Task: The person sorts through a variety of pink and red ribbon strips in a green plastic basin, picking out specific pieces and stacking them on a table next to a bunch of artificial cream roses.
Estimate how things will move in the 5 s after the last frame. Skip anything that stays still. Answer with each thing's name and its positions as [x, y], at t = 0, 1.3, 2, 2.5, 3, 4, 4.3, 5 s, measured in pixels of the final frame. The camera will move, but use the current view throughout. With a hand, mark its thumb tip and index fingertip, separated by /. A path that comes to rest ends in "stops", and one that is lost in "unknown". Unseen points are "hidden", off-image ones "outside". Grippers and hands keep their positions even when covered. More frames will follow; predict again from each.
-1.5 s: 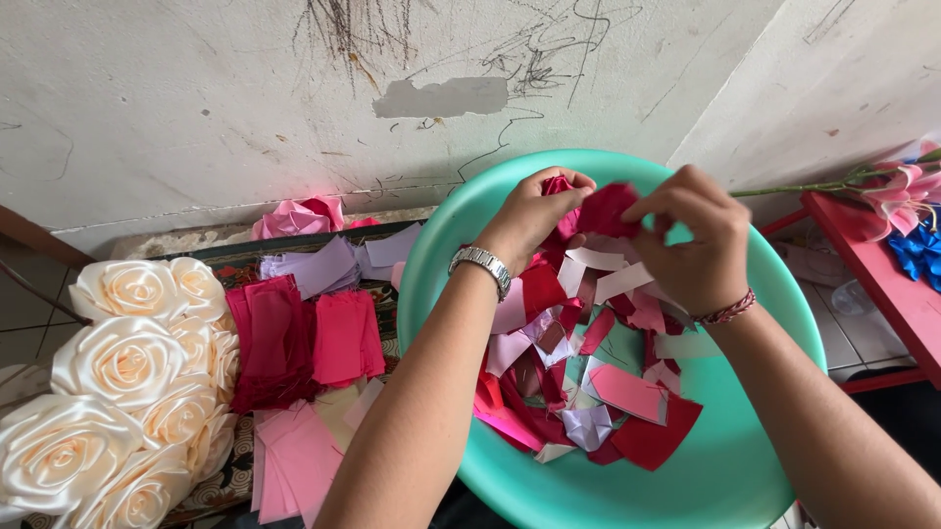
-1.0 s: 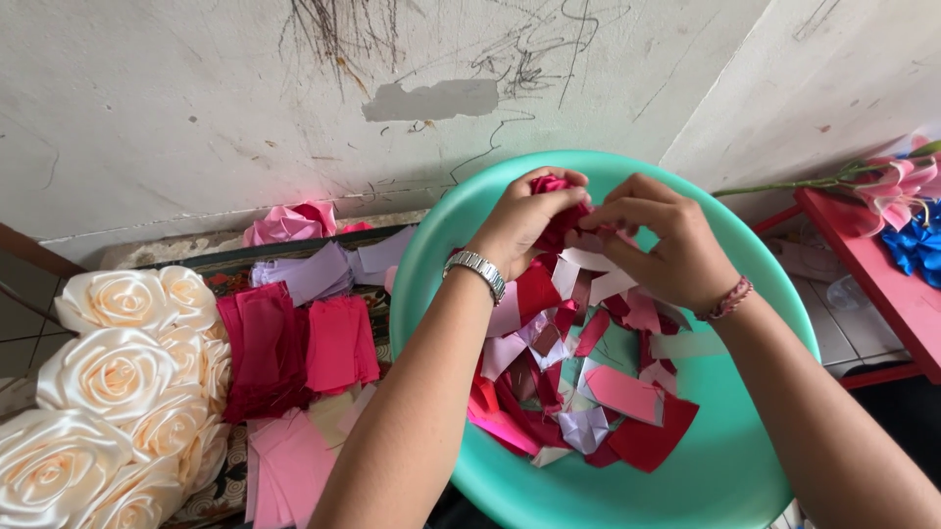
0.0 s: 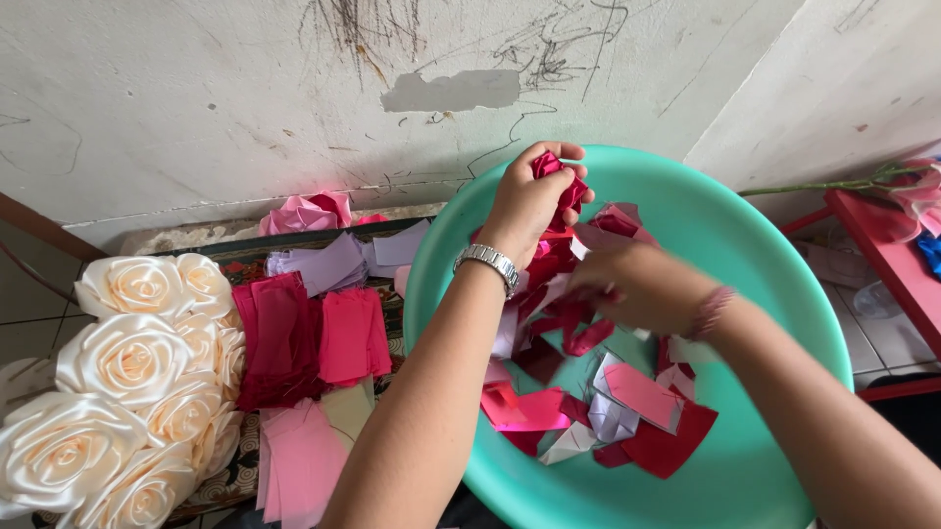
bunch of crimson folded ribbon petals: [559, 182] [546, 174] [550, 176] [554, 176] [565, 176] [572, 188] [575, 199] [588, 221]
long pale pink ribbon strip: hidden hidden hidden [616, 217] [585, 260] [624, 290] [636, 299] [636, 299]
left hand: [567, 176]/[580, 160] [557, 165]/[569, 147] [554, 166]/[576, 153] [554, 173]/[581, 156] [566, 170]/[591, 158] [578, 179]/[602, 170] [600, 182]/[602, 186] [631, 180]/[632, 187]
right hand: [601, 298]/[567, 300] [617, 318]/[641, 277] [678, 195]/[711, 246] [673, 255]/[654, 259] [601, 289]/[593, 235] [577, 298]/[579, 288] [631, 205]/[644, 201] [648, 206]/[611, 232]

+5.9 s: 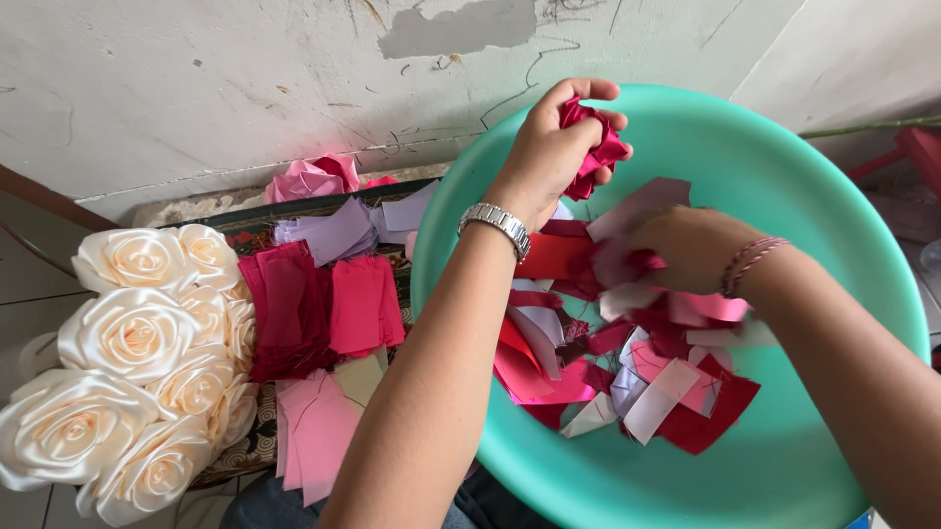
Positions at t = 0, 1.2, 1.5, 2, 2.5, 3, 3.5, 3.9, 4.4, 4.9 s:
green plastic basin: [669, 312] [669, 312] [669, 312] [669, 312] [675, 285] [721, 243] [672, 304] [669, 287] [675, 290] [654, 318]
bunch of crimson folded ribbon petals: [591, 147] [583, 135] [583, 142] [588, 140] [595, 62] [366, 185] [399, 224] [419, 247] [438, 269] hidden
left hand: [591, 135]/[614, 100] [585, 128]/[598, 82] [574, 129]/[605, 106] [582, 133]/[613, 111] [601, 52]/outside [373, 180]/[352, 113] [432, 303]/[442, 219] [462, 255]/[462, 219] [425, 208]/[434, 217] [450, 299]/[505, 266]
right hand: [640, 277]/[643, 273] [555, 377]/[506, 282] [585, 302]/[539, 317] [673, 292]/[636, 183] [681, 293]/[671, 196] [732, 285]/[706, 222] [682, 310]/[642, 215] [684, 305]/[643, 211] [701, 295]/[641, 204] [663, 291]/[635, 233]

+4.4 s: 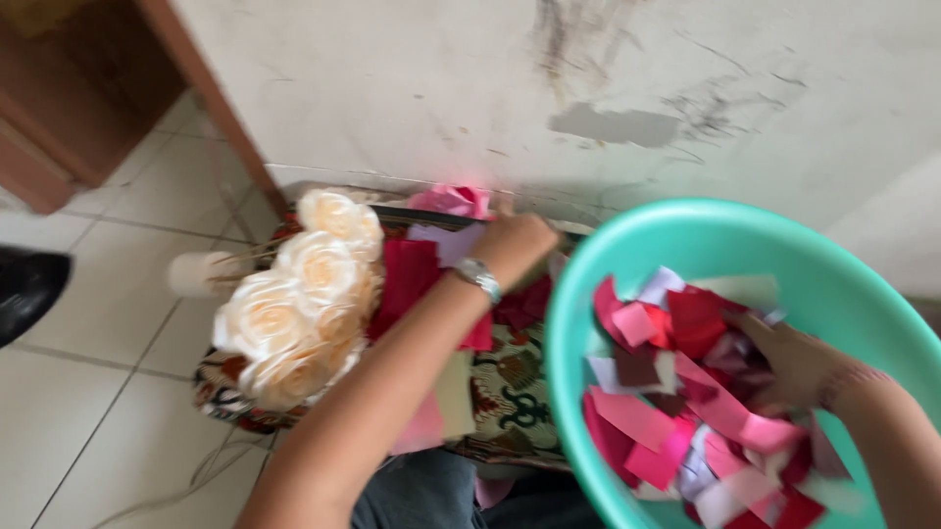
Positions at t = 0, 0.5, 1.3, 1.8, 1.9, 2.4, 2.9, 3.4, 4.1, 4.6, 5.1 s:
green plastic basin: [747, 385] [715, 404] [714, 376] stops
crimson rectangular ribbon piece: [606, 438] [606, 438] [606, 438] [606, 438] [606, 438] [606, 438] [590, 392] [730, 249] [699, 207] [704, 202] [706, 203]
left hand: [529, 249]/[535, 259] [542, 327]/[594, 315] [701, 320]/[675, 304] [610, 274]/[617, 279] [602, 281]/[630, 278] [613, 287]/[641, 289] [616, 280]/[647, 280] [768, 258]/[750, 232] [659, 211]/[689, 197] [662, 209]/[699, 189] [664, 214]/[702, 193]
right hand: [763, 406]/[719, 305] [725, 390]/[708, 329] [699, 318]/[670, 261] [654, 411]/[618, 342] [631, 493]/[566, 410] [638, 366]/[642, 357] [576, 413]/[569, 375] [689, 268]/[708, 258] [634, 372]/[610, 298] [694, 315]/[700, 302] [653, 358]/[639, 338]

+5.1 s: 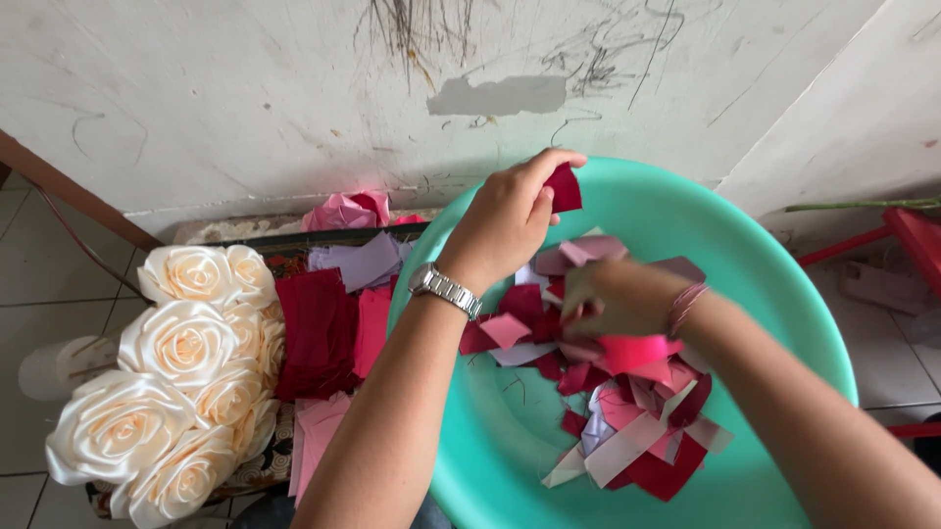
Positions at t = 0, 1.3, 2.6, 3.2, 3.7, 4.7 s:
crimson rectangular ribbon piece: [562, 188] [600, 191] [316, 285] [303, 340] stops
stack of bright red ribbon pieces: hidden [594, 238] [620, 312] [565, 256] [526, 228] [522, 229]
left hand: [542, 194]/[577, 163] [592, 198]/[605, 187] [329, 277]/[333, 257] [598, 302]/[562, 212] [516, 226]/[522, 233] [514, 218]/[518, 210]
right hand: [571, 342]/[555, 322] [620, 230]/[628, 217] [624, 306]/[615, 298] [572, 257]/[573, 239] [579, 388]/[559, 280] [584, 313]/[571, 278]

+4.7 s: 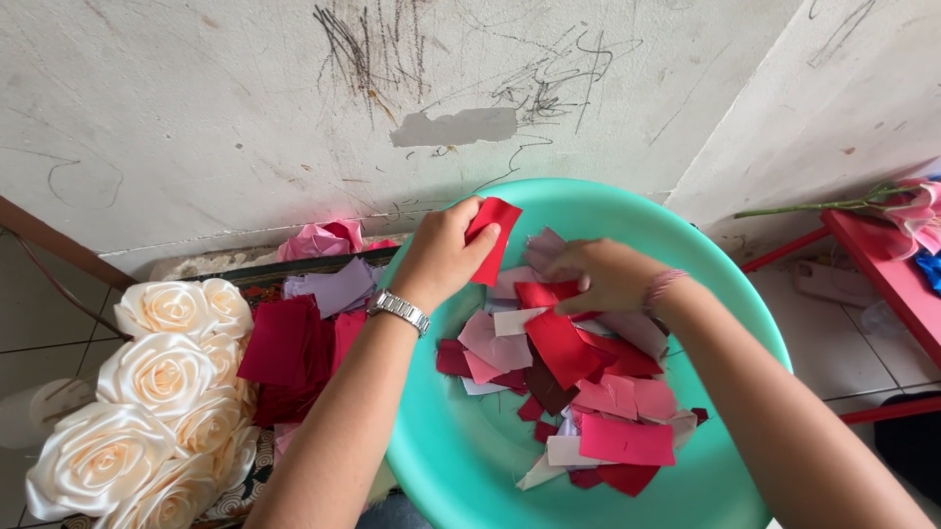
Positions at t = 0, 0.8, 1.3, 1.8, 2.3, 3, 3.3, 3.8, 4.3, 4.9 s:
stack of bright red ribbon pieces: [493, 235] [496, 199] [503, 215] [532, 230] [486, 202] [530, 235] [544, 265] [482, 200] [485, 199] [498, 205]
red ribbon strip: [547, 294] [573, 282] [542, 234] hidden hidden hidden hidden hidden hidden hidden
red ribbon strip: [562, 348] [562, 348] [562, 348] [562, 348] [540, 372] [556, 285] [546, 283] hidden hidden hidden
red ribbon strip: [625, 357] [625, 357] [625, 357] [625, 357] [625, 357] [625, 357] [625, 357] [606, 310] [588, 263] [572, 261]
left hand: [485, 225]/[488, 217] [521, 169]/[507, 165] [519, 193]/[528, 184] [557, 195]/[565, 207] [490, 186]/[510, 175] [547, 194]/[562, 219] [561, 209]/[590, 245] [488, 191]/[501, 183] [486, 195]/[499, 182] [499, 203]/[508, 190]
right hand: [558, 311]/[544, 279] [563, 281]/[567, 256] [566, 217]/[571, 226] [553, 207]/[564, 204] [540, 381]/[521, 340] [567, 275]/[571, 266] [548, 255]/[578, 243] [581, 380]/[587, 339] [572, 293]/[553, 247] [573, 244]/[567, 230]

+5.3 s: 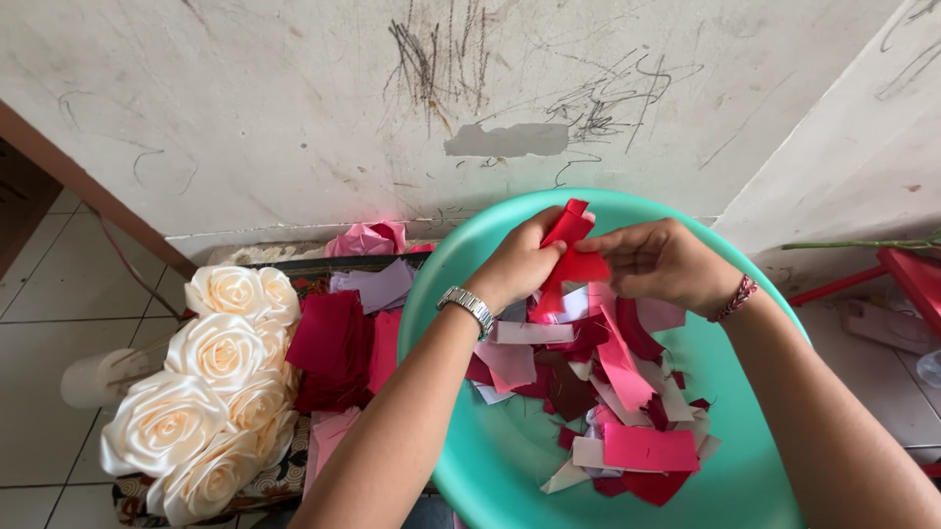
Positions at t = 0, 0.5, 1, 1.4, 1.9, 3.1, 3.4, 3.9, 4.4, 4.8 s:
stack of bright red ribbon pieces: [563, 242] [575, 249] [574, 251] [565, 240] [535, 215] [548, 213] [562, 217] [560, 215] [550, 210] [548, 213]
long crimson ribbon strip: hidden hidden hidden hidden hidden hidden hidden [599, 260] [597, 257] [619, 282]
left hand: [569, 246]/[587, 216] [565, 266]/[599, 239] [583, 252]/[608, 233] [579, 234]/[583, 217] [539, 209]/[547, 188] [543, 213]/[552, 188] [552, 225]/[566, 195] [556, 221]/[568, 196] [545, 213]/[554, 187] [546, 211]/[557, 187]
right hand: [605, 289]/[579, 249] [598, 261]/[613, 259] [583, 253]/[611, 238] [582, 249]/[599, 228] [569, 371]/[554, 315] [532, 389]/[513, 324] [560, 351]/[532, 337] [617, 288]/[633, 312] [626, 279]/[629, 273] [636, 290]/[612, 236]

